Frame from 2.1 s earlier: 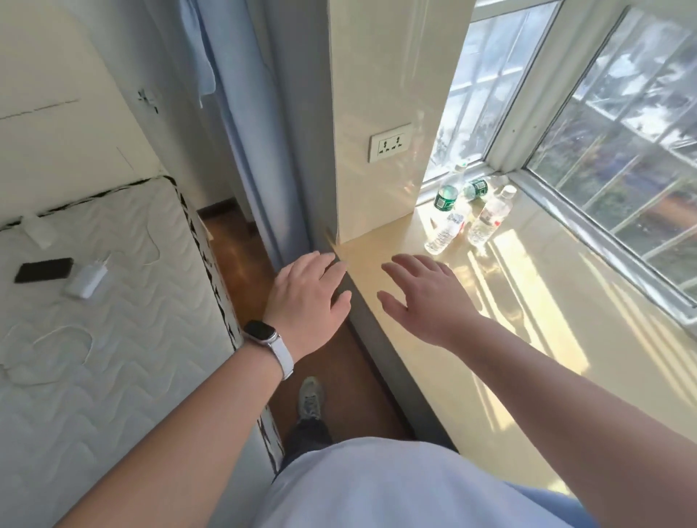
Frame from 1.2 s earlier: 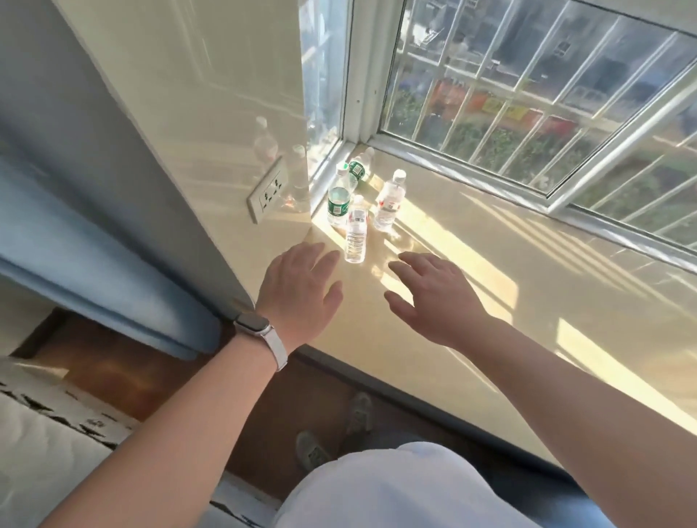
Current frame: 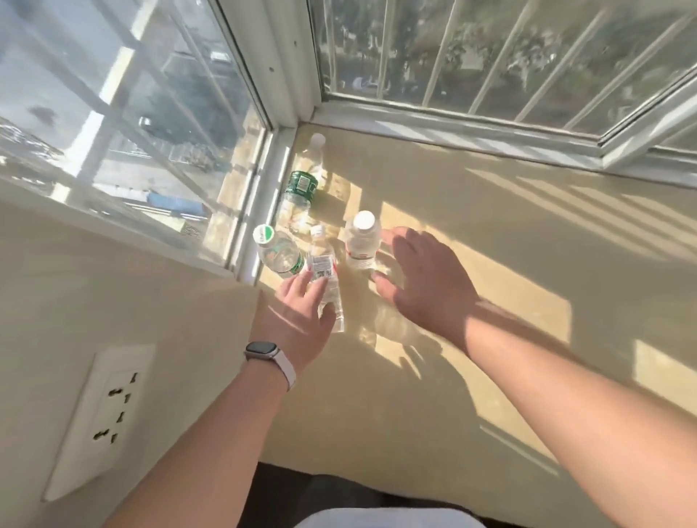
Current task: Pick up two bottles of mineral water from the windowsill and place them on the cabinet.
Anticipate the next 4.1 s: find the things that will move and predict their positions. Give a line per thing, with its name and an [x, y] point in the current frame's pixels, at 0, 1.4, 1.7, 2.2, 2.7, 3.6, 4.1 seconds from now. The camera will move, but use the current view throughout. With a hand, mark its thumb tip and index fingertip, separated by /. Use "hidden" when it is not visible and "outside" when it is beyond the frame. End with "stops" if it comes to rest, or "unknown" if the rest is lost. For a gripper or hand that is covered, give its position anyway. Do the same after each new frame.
clear water bottle with red-and-white label and white cap: [325, 274] [334, 298] [360, 347] outside outside hidden hidden
clear water bottle with red-and-white label and white cap: [363, 241] [421, 295] [506, 390] outside outside hidden hidden
left hand: [327, 303]/[320, 284] [353, 340]/[318, 316] [380, 415]/[360, 372] outside outside unknown
right hand: [376, 275]/[385, 236] [398, 320]/[437, 263] [478, 427]/[550, 371] outside unknown

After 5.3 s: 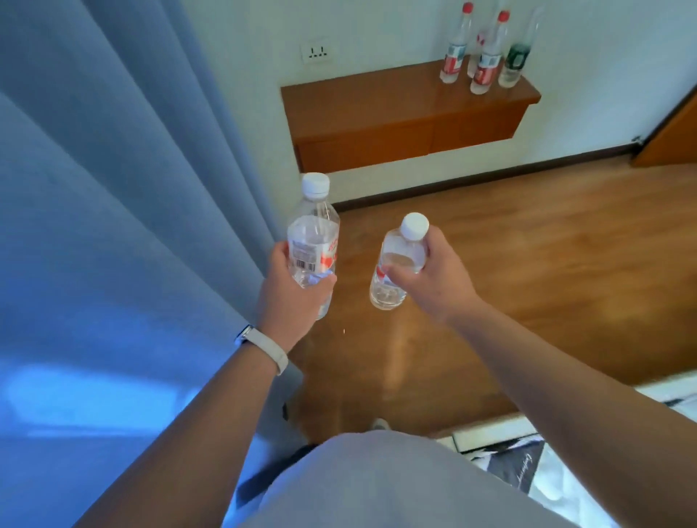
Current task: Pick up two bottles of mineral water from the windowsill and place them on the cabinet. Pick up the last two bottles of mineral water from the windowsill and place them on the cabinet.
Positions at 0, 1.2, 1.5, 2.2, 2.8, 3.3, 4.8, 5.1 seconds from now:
clear water bottle with red-and-white label and white cap: [313, 244] [341, 73] [366, 58] [433, 24] [438, 22] [433, 35] [444, 3] hidden
clear water bottle with red-and-white label and white cap: [397, 263] [389, 61] [418, 55] [478, 29] [468, 21] [458, 16] outside hidden
left hand: [336, 271]/[300, 244] [354, 100]/[337, 80] [376, 83]/[360, 64] [440, 43]/[426, 25] [442, 49]/[434, 32] [434, 66]/[432, 49] [542, 106]/[567, 104] [571, 165]/[602, 172]
right hand: [381, 266]/[404, 232] [391, 80]/[414, 64] [416, 71]/[435, 62] [464, 41]/[484, 29] [458, 44]/[474, 36] [449, 45]/[467, 37] [540, 121]/[572, 123] [564, 172]/[595, 198]

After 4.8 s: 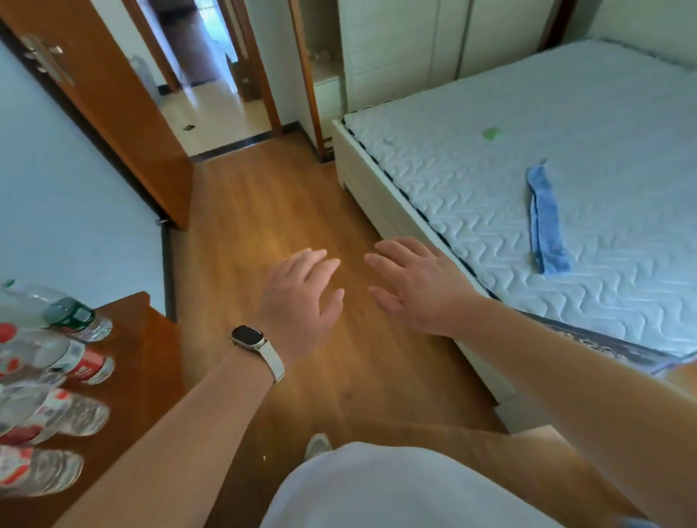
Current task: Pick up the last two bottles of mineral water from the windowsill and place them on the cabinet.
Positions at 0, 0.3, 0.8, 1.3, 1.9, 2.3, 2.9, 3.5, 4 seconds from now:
left hand: [337, 289]/[332, 264] [435, 267]/[432, 245] [540, 230]/[550, 214] [690, 290]/outside outside outside outside outside outside
right hand: [370, 292]/[369, 262] [472, 274]/[471, 252] [584, 242]/[605, 226] outside outside outside outside outside outside

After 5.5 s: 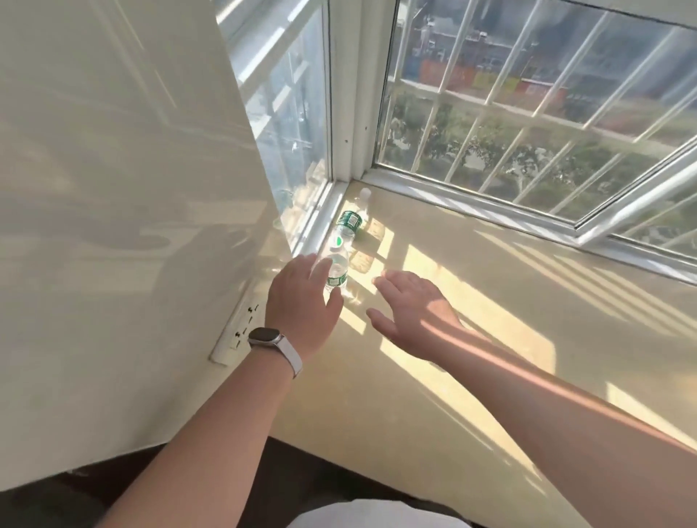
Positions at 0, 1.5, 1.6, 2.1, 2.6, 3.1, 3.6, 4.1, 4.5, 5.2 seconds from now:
clear water bottle with green label and white-green cap: [337, 266] [334, 240] [336, 239] [358, 233] [391, 253] [445, 323] [467, 444] outside outside hidden
clear water bottle with green label and white-green cap: [351, 219] [352, 216] [354, 218] [389, 219] [454, 246] [551, 324] outside outside hidden hidden
left hand: [332, 292]/[324, 265] [352, 244]/[332, 235] [353, 244]/[332, 231] [379, 242]/[353, 223] [421, 279]/[392, 243] [487, 369]/[455, 301] outside/[488, 417] outside unknown
right hand: [369, 309]/[375, 279] [341, 217]/[365, 223] [342, 222]/[364, 225] [375, 241]/[393, 219] [426, 281]/[459, 247] [505, 373]/[566, 318] outside outside unknown

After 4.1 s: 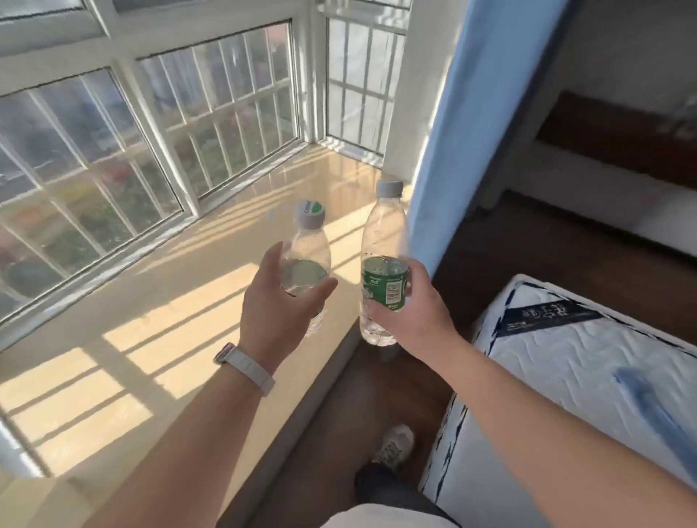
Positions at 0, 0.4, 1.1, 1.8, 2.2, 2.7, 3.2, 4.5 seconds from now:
clear water bottle with green label and white-green cap: [306, 267] [451, 215] [604, 180] [592, 118] [573, 94] [591, 81] [622, 70] [601, 60]
clear water bottle with green label and white-green cap: [384, 267] [502, 235] [655, 207] [644, 136] [622, 111] [631, 95] [658, 96] [626, 72]
left hand: [333, 282]/[294, 243] [470, 235]/[443, 198] [627, 189]/[604, 166] [607, 122]/[595, 107] [586, 96]/[574, 86] [604, 83]/[593, 72] [632, 73]/[624, 62] [606, 65]/[603, 55]
right hand: [365, 303]/[392, 262] [479, 259]/[506, 232] [622, 221]/[665, 205] [614, 150]/[652, 132] [597, 123]/[627, 110] [610, 104]/[637, 94] [638, 102]/[661, 98] [611, 79]/[630, 72]

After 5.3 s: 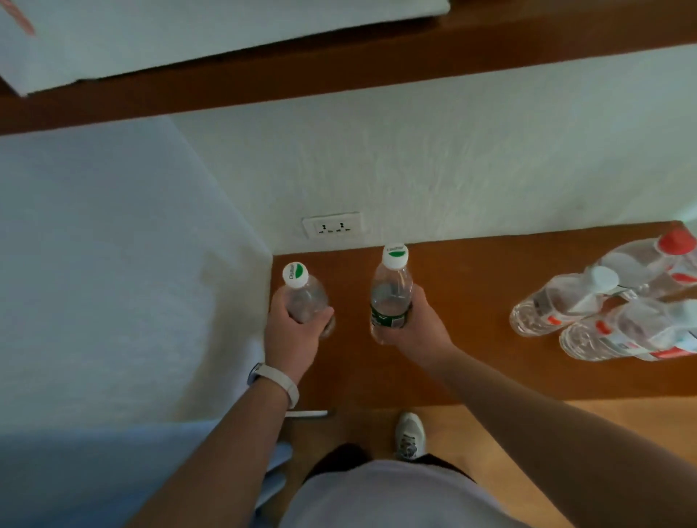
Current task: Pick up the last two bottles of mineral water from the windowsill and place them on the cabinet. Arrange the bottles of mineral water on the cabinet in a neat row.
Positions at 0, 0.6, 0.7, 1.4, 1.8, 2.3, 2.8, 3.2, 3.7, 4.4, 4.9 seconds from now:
clear water bottle with red-and-white label and white cap: [561, 303] [561, 303] [561, 303] [561, 303] [561, 303] [561, 303] [561, 302] [538, 302] [437, 289] [397, 293] [398, 292]
clear water bottle with red-and-white label and white cap: [626, 331] [626, 331] [626, 331] [626, 331] [626, 331] [626, 331] [624, 327] [606, 322] [506, 299] [445, 293] [450, 293]
clear water bottle with green label and white-green cap: [308, 299] [287, 295] [287, 296] stops
clear water bottle with green label and white-green cap: [391, 295] [347, 298] [345, 298] [338, 294] stops
left hand: [332, 307]/[299, 281] [311, 304]/[279, 283] [311, 305]/[279, 285] [295, 291]/[274, 258] [393, 288]/[392, 252] [544, 295]/[547, 261] [615, 304]/[595, 279] [583, 297]/[556, 269] [465, 282]/[442, 261] [410, 282]/[398, 256] [411, 283]/[396, 248]
right hand: [372, 332]/[392, 289] [339, 323]/[348, 286] [336, 322]/[346, 286] [355, 304]/[367, 269] [435, 308]/[457, 273] [616, 330]/[653, 296] [633, 328]/[671, 279] [618, 334]/[637, 290] [512, 314]/[515, 267] [444, 309]/[443, 262] [452, 317]/[451, 257]

